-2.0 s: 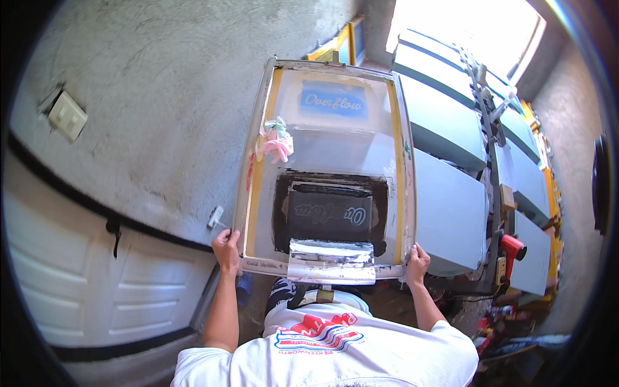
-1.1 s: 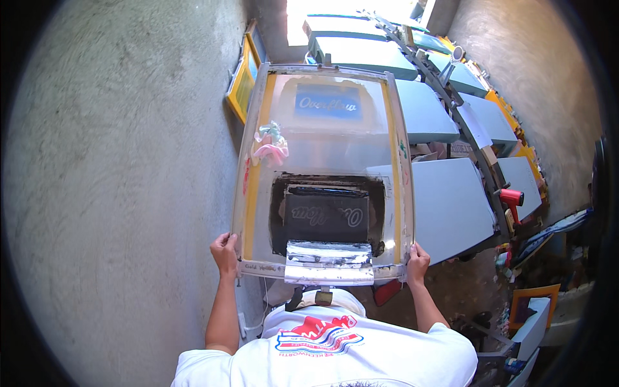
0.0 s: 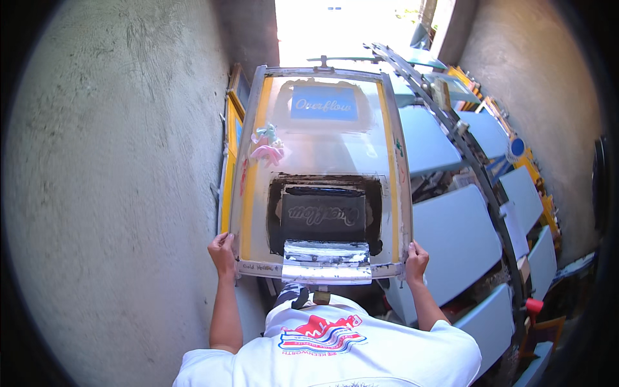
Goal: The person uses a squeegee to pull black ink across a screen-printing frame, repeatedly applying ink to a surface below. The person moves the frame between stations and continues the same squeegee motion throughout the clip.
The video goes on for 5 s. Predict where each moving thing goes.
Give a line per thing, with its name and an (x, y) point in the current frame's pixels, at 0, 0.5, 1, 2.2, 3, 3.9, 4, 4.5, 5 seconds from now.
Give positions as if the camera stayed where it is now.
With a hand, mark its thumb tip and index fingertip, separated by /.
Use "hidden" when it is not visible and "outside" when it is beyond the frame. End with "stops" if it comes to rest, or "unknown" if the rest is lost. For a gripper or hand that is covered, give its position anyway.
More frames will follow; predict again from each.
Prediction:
aluminum screen-printing frame: (322, 170) (253, 169) (198, 282) (519, 224) stops
ink-stained squeegee: (327, 263) (258, 230) (213, 328) (506, 271) (505, 267) (502, 267) (502, 267) (512, 265) (514, 256)
left hand: (230, 234)/(230, 232) (203, 212)/(203, 211) (164, 299)/(165, 297) (484, 262)/(481, 261) (485, 256)/(482, 255) (483, 255)/(479, 257) (482, 254)/(478, 256) (497, 256)/(497, 250) (507, 258)/(510, 254)
right hand: (412, 244)/(411, 240) (322, 222)/(325, 218) (271, 333)/(275, 327) (524, 262)/(521, 262) (522, 259)/(520, 259) (518, 259)/(516, 259) (519, 259)/(519, 258) (518, 272)/(517, 264) (520, 258)/(519, 256)

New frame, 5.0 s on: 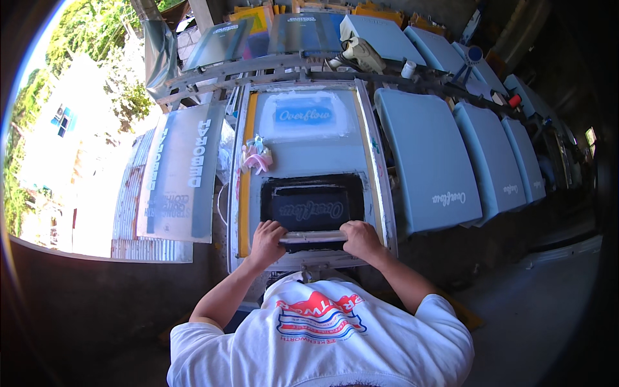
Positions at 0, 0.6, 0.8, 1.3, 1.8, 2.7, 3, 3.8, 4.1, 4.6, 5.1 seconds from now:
ink-stained squeegee: (312, 237) (308, 210) (310, 240) (308, 234) (296, 183) (318, 239) (309, 235) (307, 190) (309, 228) (308, 194) (312, 250)
left hand: (277, 243)/(284, 234) (278, 215)/(280, 210) (279, 243)/(282, 236) (280, 239)/(280, 233) (268, 191)/(270, 187) (289, 232)/(291, 227) (277, 238)/(279, 232) (277, 198)/(279, 192) (279, 232)/(280, 226) (279, 200)/(282, 193) (281, 255)/(286, 244)
right hand: (349, 238)/(347, 235) (342, 209)/(340, 209) (345, 235)/(343, 233) (343, 232)/(341, 230) (330, 186)/(329, 186) (354, 231)/(350, 229) (344, 234)/(341, 231) (343, 192)/(340, 191) (344, 226)/(341, 225) (341, 192)/(337, 190) (348, 248)/(344, 242)

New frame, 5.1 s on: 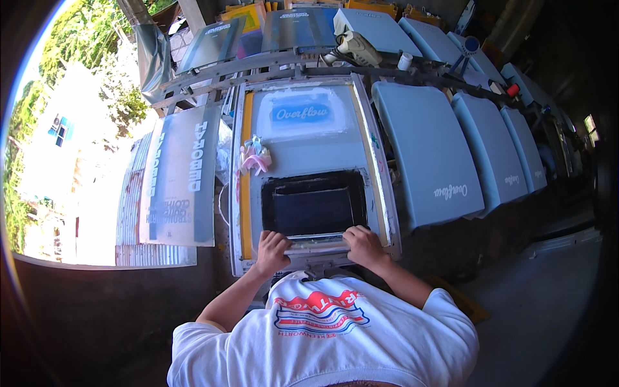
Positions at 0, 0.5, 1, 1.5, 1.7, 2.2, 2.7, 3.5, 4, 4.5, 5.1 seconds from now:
aluminum screen-printing frame: (309, 166) (308, 170) (309, 169) (343, 158) (305, 160) (438, 165) (440, 163) (435, 156) stops
ink-stained squeegee: (316, 247) (320, 256) (319, 254) (355, 254) (312, 257) (455, 238) (460, 232) (460, 225) (470, 218) (456, 171) (458, 169)
left hand: (285, 253)/(290, 243) (231, 242)/(230, 240) (227, 232)/(234, 243) (251, 232)/(257, 244) (226, 231)/(232, 242) (395, 230)/(391, 235) (404, 225)/(399, 231) (406, 216)/(398, 221) (453, 230)/(458, 220) (439, 174)/(442, 170) (442, 178)/(445, 173)
right hand: (352, 243)/(348, 238) (384, 242)/(386, 225) (397, 220)/(398, 215) (427, 219)/(427, 214) (403, 227)/(405, 221) (492, 210)/(490, 207) (493, 205)/(491, 202) (489, 199)/(490, 193) (485, 215)/(483, 210) (472, 171)/(470, 170) (474, 172)/(473, 172)

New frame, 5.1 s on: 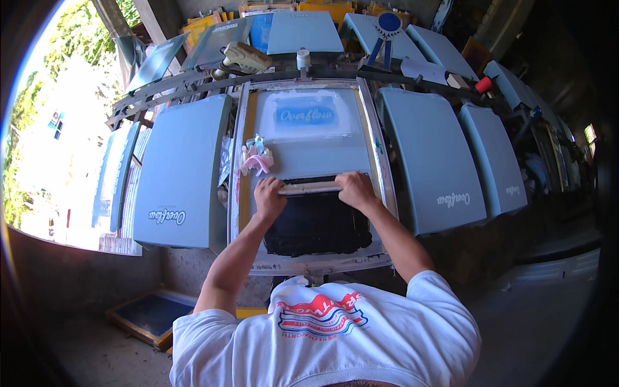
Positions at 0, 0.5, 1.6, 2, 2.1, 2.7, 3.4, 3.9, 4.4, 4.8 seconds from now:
aluminum screen-printing frame: (309, 168) (309, 168) (309, 168) (309, 168) (309, 168) (311, 174) (350, 163) (399, 162) (442, 172) (441, 171)
ink-stained squeegee: (309, 188) (310, 208) (313, 204) (318, 262) (320, 265) (321, 262) (355, 260) (420, 247) (461, 243) (460, 239)
left hand: (280, 198)/(282, 193) (281, 214)/(283, 207) (280, 213)/(283, 205) (283, 279)/(292, 267) (279, 283)/(289, 270) (228, 241)/(232, 246) (248, 234)/(253, 246) (334, 236)/(339, 244) (398, 240)/(396, 245) (406, 233)/(399, 241)
right hand: (345, 192)/(343, 192) (346, 206)/(345, 205) (352, 205)/(345, 200) (353, 267)/(346, 257) (356, 272)/(347, 259) (400, 233)/(399, 239) (430, 240)/(430, 248) (471, 220)/(469, 221) (496, 218)/(497, 223) (494, 215)/(493, 218)

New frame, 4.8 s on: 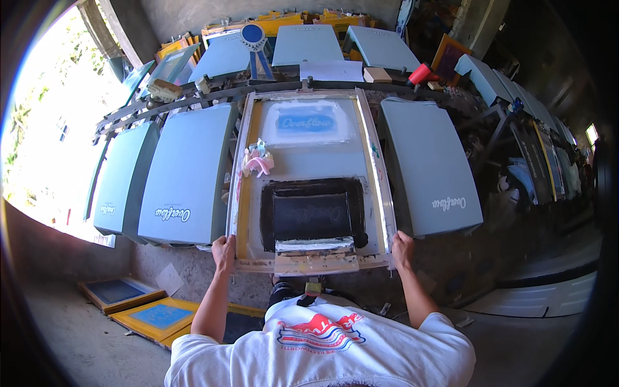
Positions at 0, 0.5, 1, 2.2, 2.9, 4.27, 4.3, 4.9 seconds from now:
ink-stained squeegee: (315, 257) (314, 255) (310, 246) (304, 191) (290, 200) (307, 188) (307, 195) (304, 187)
left hand: (231, 235)/(231, 243) (234, 231)/(231, 242) (276, 256)/(285, 242) (277, 200)/(278, 192) (263, 208)/(265, 201) (280, 194)/(281, 187) (280, 201)/(280, 194) (276, 195)/(279, 186)
right hand: (397, 233)/(398, 237) (389, 229)/(392, 231) (344, 248)/(338, 238) (336, 193)/(333, 191) (323, 197)/(321, 197) (338, 186)/(334, 184) (339, 194)/(334, 192) (337, 190)/(332, 186)

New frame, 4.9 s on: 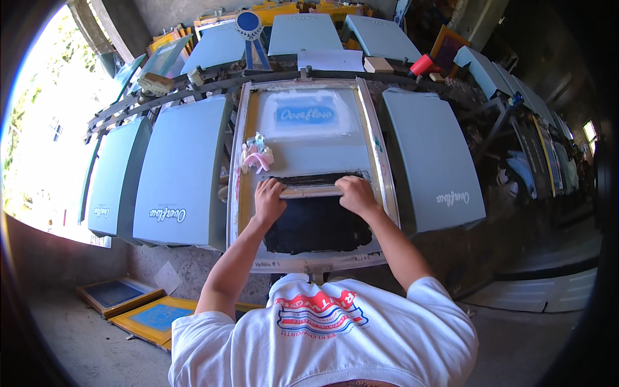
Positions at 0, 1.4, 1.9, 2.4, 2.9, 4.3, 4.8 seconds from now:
aluminum screen-printing frame: (309, 168) (310, 168) (338, 153) (402, 155) (448, 165) (451, 159) (451, 159)
ink-stained squeegee: (311, 191) (321, 260) (352, 255) (422, 236) (468, 233) (477, 217) (465, 180)
left hand: (281, 199)/(283, 190) (231, 234)/(231, 248) (256, 227)/(256, 245) (345, 219)/(339, 233) (414, 223)/(406, 236) (461, 227)/(465, 215) (449, 188)/(451, 181)
right hand: (346, 193)/(341, 188) (399, 224)/(401, 216) (431, 219)/(432, 211) (475, 208)/(474, 200) (498, 206)/(496, 200) (491, 215)/(488, 210) (479, 181)/(478, 180)

